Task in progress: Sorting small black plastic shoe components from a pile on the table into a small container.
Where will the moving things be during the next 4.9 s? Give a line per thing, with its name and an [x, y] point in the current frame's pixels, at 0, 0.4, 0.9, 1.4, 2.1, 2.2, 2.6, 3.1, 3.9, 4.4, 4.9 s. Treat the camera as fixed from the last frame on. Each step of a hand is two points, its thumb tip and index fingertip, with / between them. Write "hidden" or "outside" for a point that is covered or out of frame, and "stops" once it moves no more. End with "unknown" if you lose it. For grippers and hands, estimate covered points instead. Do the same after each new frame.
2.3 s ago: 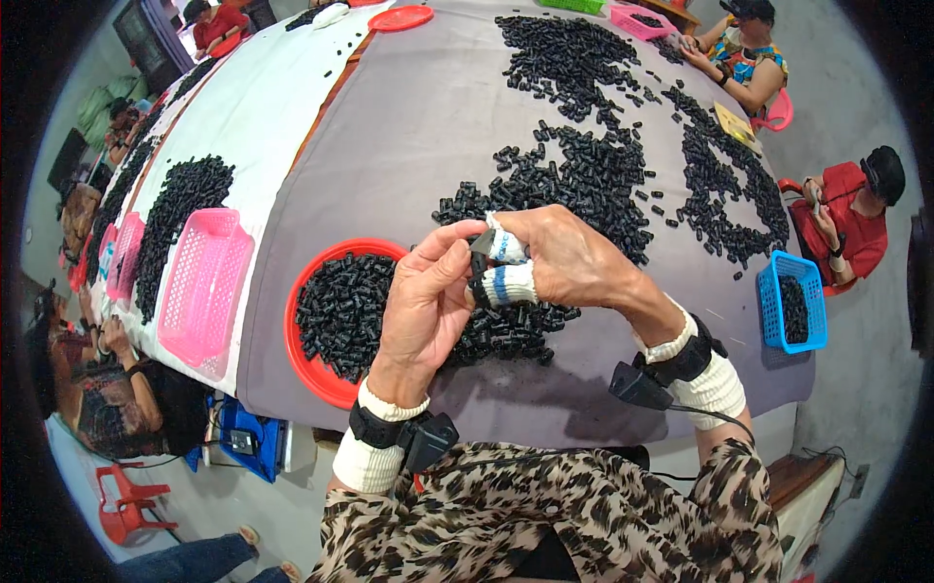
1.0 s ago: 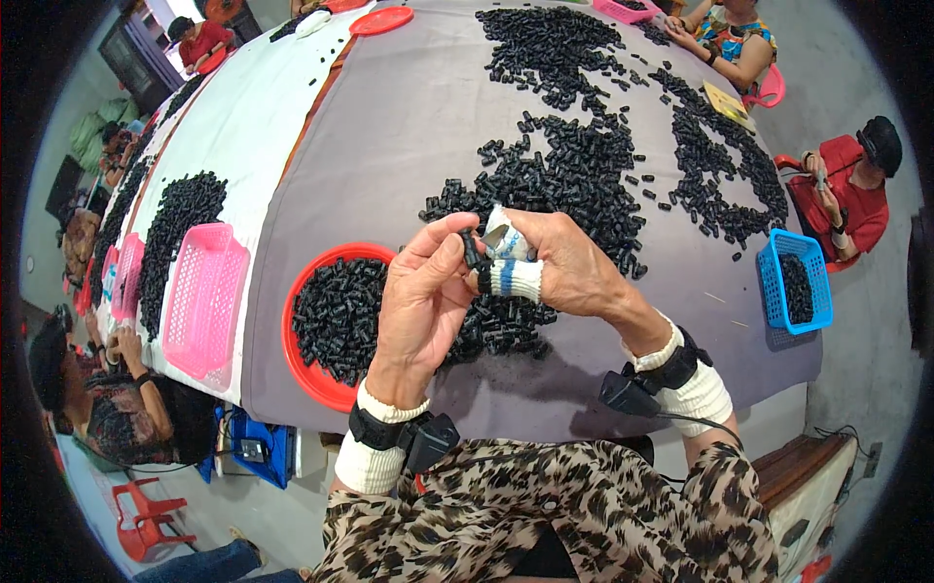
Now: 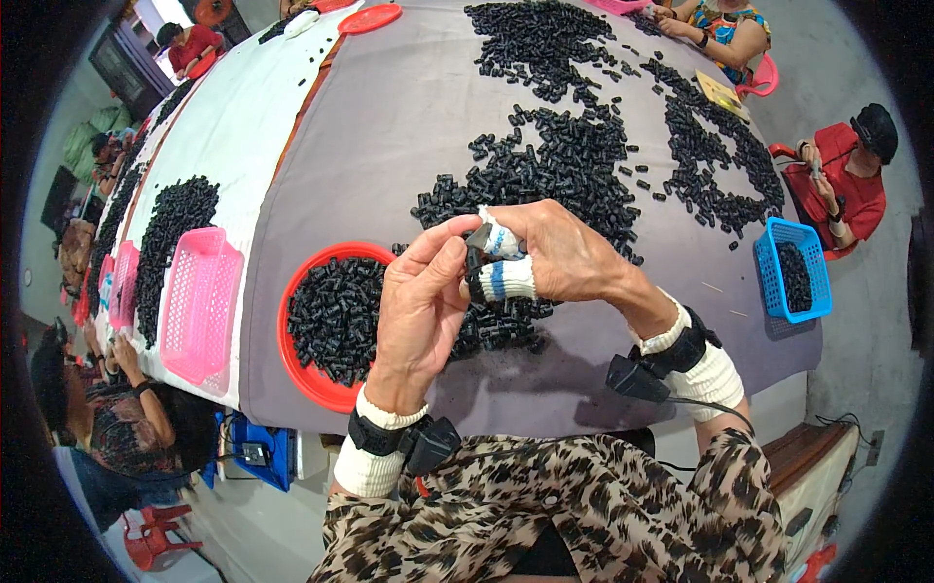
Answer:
small trimming blade: [479, 236] [481, 239] [483, 243] [488, 233] [479, 250] [477, 253] [535, 204] [557, 225] [515, 237] [480, 236] [467, 232]
left hand: [452, 236]/[471, 217] [455, 241]/[472, 223] [463, 241]/[475, 225] [458, 236]/[475, 216] [456, 245]/[470, 226] [451, 246]/[465, 228] [348, 286]/[345, 271] [494, 275]/[502, 261] [467, 254]/[474, 246] [423, 260]/[437, 241] [406, 252]/[427, 229]
right hand: [473, 282]/[492, 250] [477, 285]/[488, 256] [480, 286]/[486, 258] [480, 286]/[497, 255] [474, 292]/[490, 266] [474, 292]/[491, 270] [514, 235]/[544, 244] [546, 250]/[553, 253] [497, 279]/[514, 267] [462, 283]/[468, 261] [445, 285]/[452, 260]

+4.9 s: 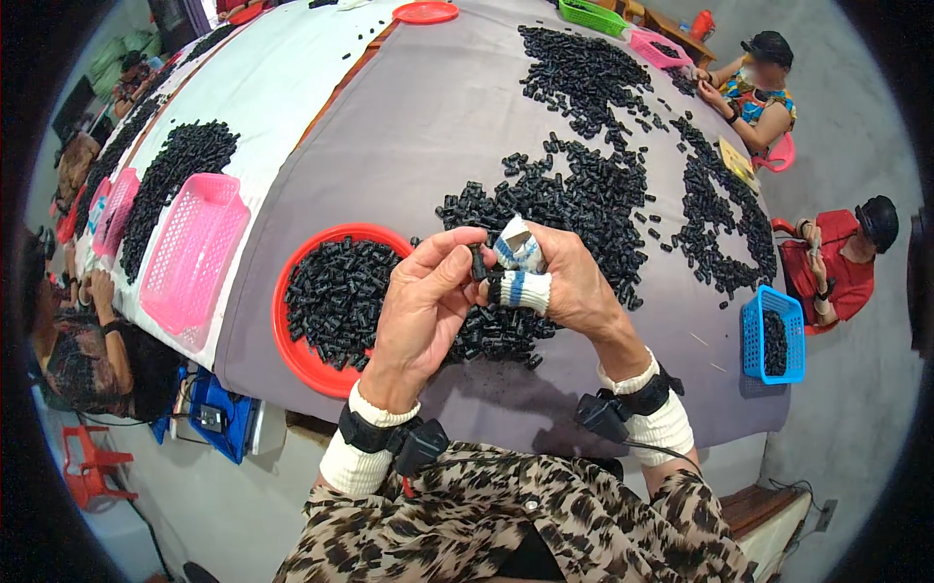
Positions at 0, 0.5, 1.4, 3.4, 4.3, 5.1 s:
small trimming blade: [517, 240] [515, 246] [518, 258] [514, 260] [526, 256] [522, 267]
small black plastic piece: [477, 262] [482, 264] [508, 272] [509, 282] [517, 274] [428, 262]
left hand: [456, 246]/[477, 228] [462, 249]/[481, 229] [495, 248]/[510, 233] [501, 256]/[515, 236] [502, 258]/[520, 237] [419, 257]/[422, 240]
right hand: [485, 286]/[494, 264] [490, 294]/[500, 269] [503, 299]/[517, 275] [508, 299]/[515, 270] [523, 303]/[530, 278] [516, 300]/[534, 289]

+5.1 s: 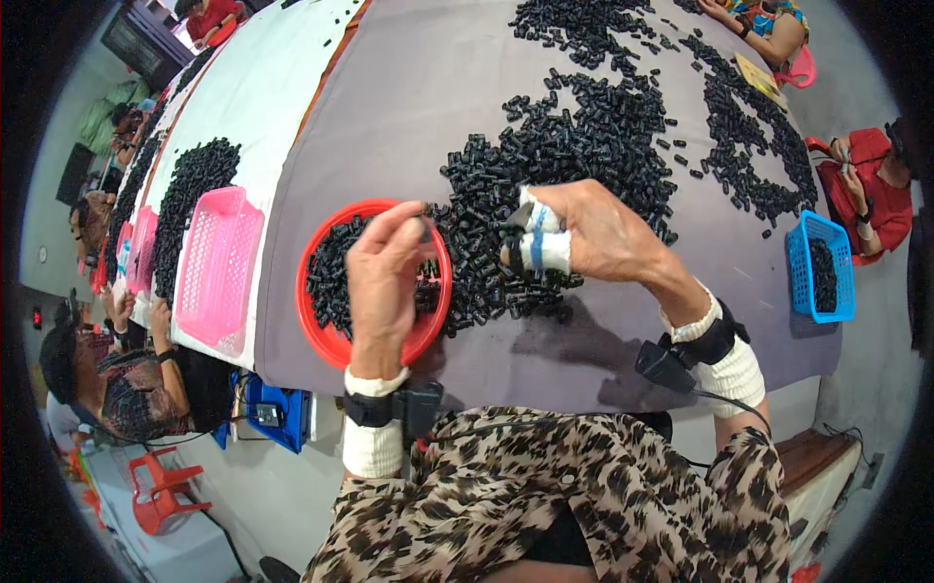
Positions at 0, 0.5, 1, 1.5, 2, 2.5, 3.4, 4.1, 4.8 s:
small trimming blade: [520, 216] [535, 200] [540, 216] [579, 193] [591, 204] [551, 199] [544, 172] [560, 159] [567, 161]
small black plastic piece: hidden hidden hidden hidden hidden [484, 196] [488, 205] [516, 198] [521, 191]
left hand: [414, 224]/[417, 206] [377, 260]/[369, 240] [388, 293]/[383, 270] [435, 261]/[427, 244] [516, 249]/[513, 237] [466, 191]/[482, 171] [469, 197]/[489, 174] [498, 195]/[517, 183] [495, 183]/[518, 164]
right hand: [516, 254]/[539, 238] [518, 241]/[557, 232] [528, 251]/[557, 242] [562, 227]/[589, 230] [572, 236]/[596, 241] [533, 240]/[556, 234] [521, 212]/[516, 175] [526, 203]/[534, 188] [538, 211]/[552, 191]

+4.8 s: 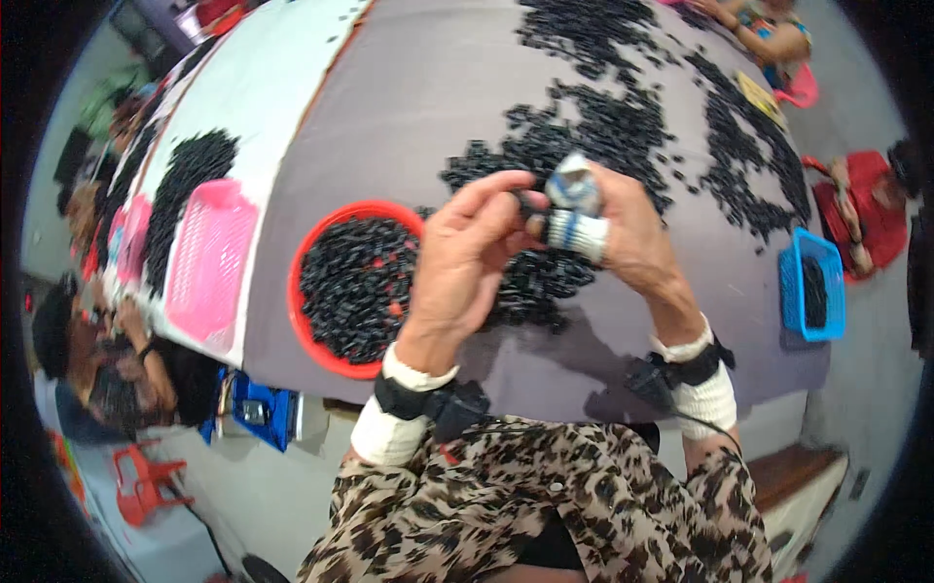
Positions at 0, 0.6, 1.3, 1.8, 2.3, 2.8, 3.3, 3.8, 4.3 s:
small trimming blade: [572, 176] [545, 208] [545, 205] [562, 200] [557, 206] [549, 211] [543, 217] [541, 223] [552, 216]
small black plastic piece: [525, 204] [523, 228] [517, 229] [523, 219] [524, 222] [531, 228] [534, 238] [531, 241] [540, 237]
left hand: [500, 195]/[523, 177] [498, 218]/[518, 192] [495, 211]/[516, 194] [497, 199]/[516, 186] [500, 204]/[521, 185] [513, 205]/[534, 189] [518, 210]/[538, 197] stops
right hand: [541, 225]/[555, 205] [531, 264]/[548, 234] [532, 260]/[554, 233] [538, 241]/[549, 220] [535, 243]/[544, 227] [535, 262]/[548, 234] [537, 266]/[547, 239] [536, 261]/[544, 239] [542, 273]/[548, 243]

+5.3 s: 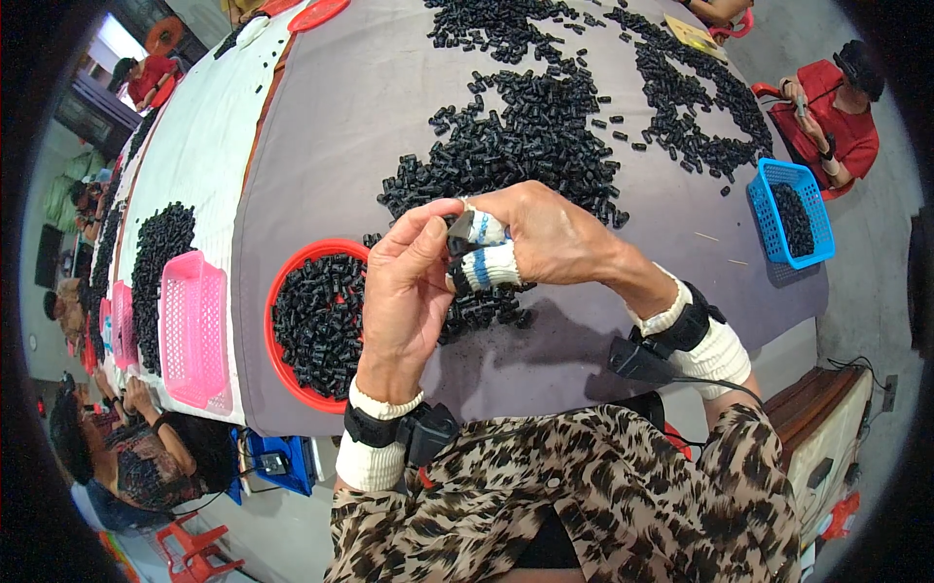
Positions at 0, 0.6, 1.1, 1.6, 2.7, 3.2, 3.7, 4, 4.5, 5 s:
small trimming blade: [461, 224] [461, 219] [463, 224] [467, 213] [464, 218] [465, 229] [477, 220] [505, 189] [533, 199] [521, 206]
small black plastic piece: [455, 245] [455, 244] [457, 244] [460, 243] [455, 241] [464, 250] [432, 246] hidden hidden hidden
left hand: [435, 221]/[455, 202] [431, 223]/[451, 204] [434, 222]/[453, 203] [442, 224]/[455, 207] [436, 231]/[451, 206] [445, 233]/[459, 211] [416, 238]/[426, 219] [312, 289]/[306, 276] [438, 249]/[432, 235] [459, 244]/[448, 230]
right hand: [461, 274]/[471, 249] [464, 276]/[475, 248] [461, 271]/[467, 245] [460, 268]/[479, 238] [460, 275]/[475, 242] [466, 279]/[478, 251] [472, 265]/[485, 251] [494, 225]/[511, 225] [525, 230]/[545, 232] [521, 237]/[530, 235]

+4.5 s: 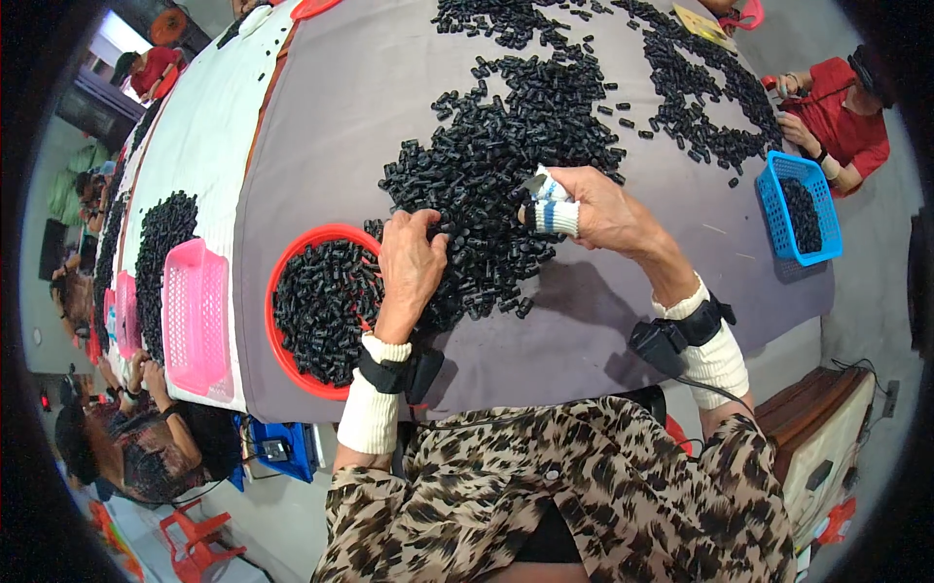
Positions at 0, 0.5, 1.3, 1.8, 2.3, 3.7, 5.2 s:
small trimming blade: [534, 184] [522, 191] [484, 184] [475, 184] [462, 195] [473, 191] [484, 205]
small black plastic piece: hidden [457, 226] [454, 201] [451, 211] [452, 219] [456, 211] [476, 228]
left hand: [439, 235]/[432, 221] [459, 229]/[448, 215] [442, 202]/[451, 175] [431, 206]/[446, 174] [428, 208]/[449, 179] [430, 198]/[448, 175] [451, 204]/[475, 191]
right hand: [525, 216]/[546, 218] [522, 223]/[531, 221] [472, 229]/[478, 218] [461, 238]/[469, 214] [457, 252]/[478, 220] [468, 233]/[481, 216] [483, 256]/[496, 231]

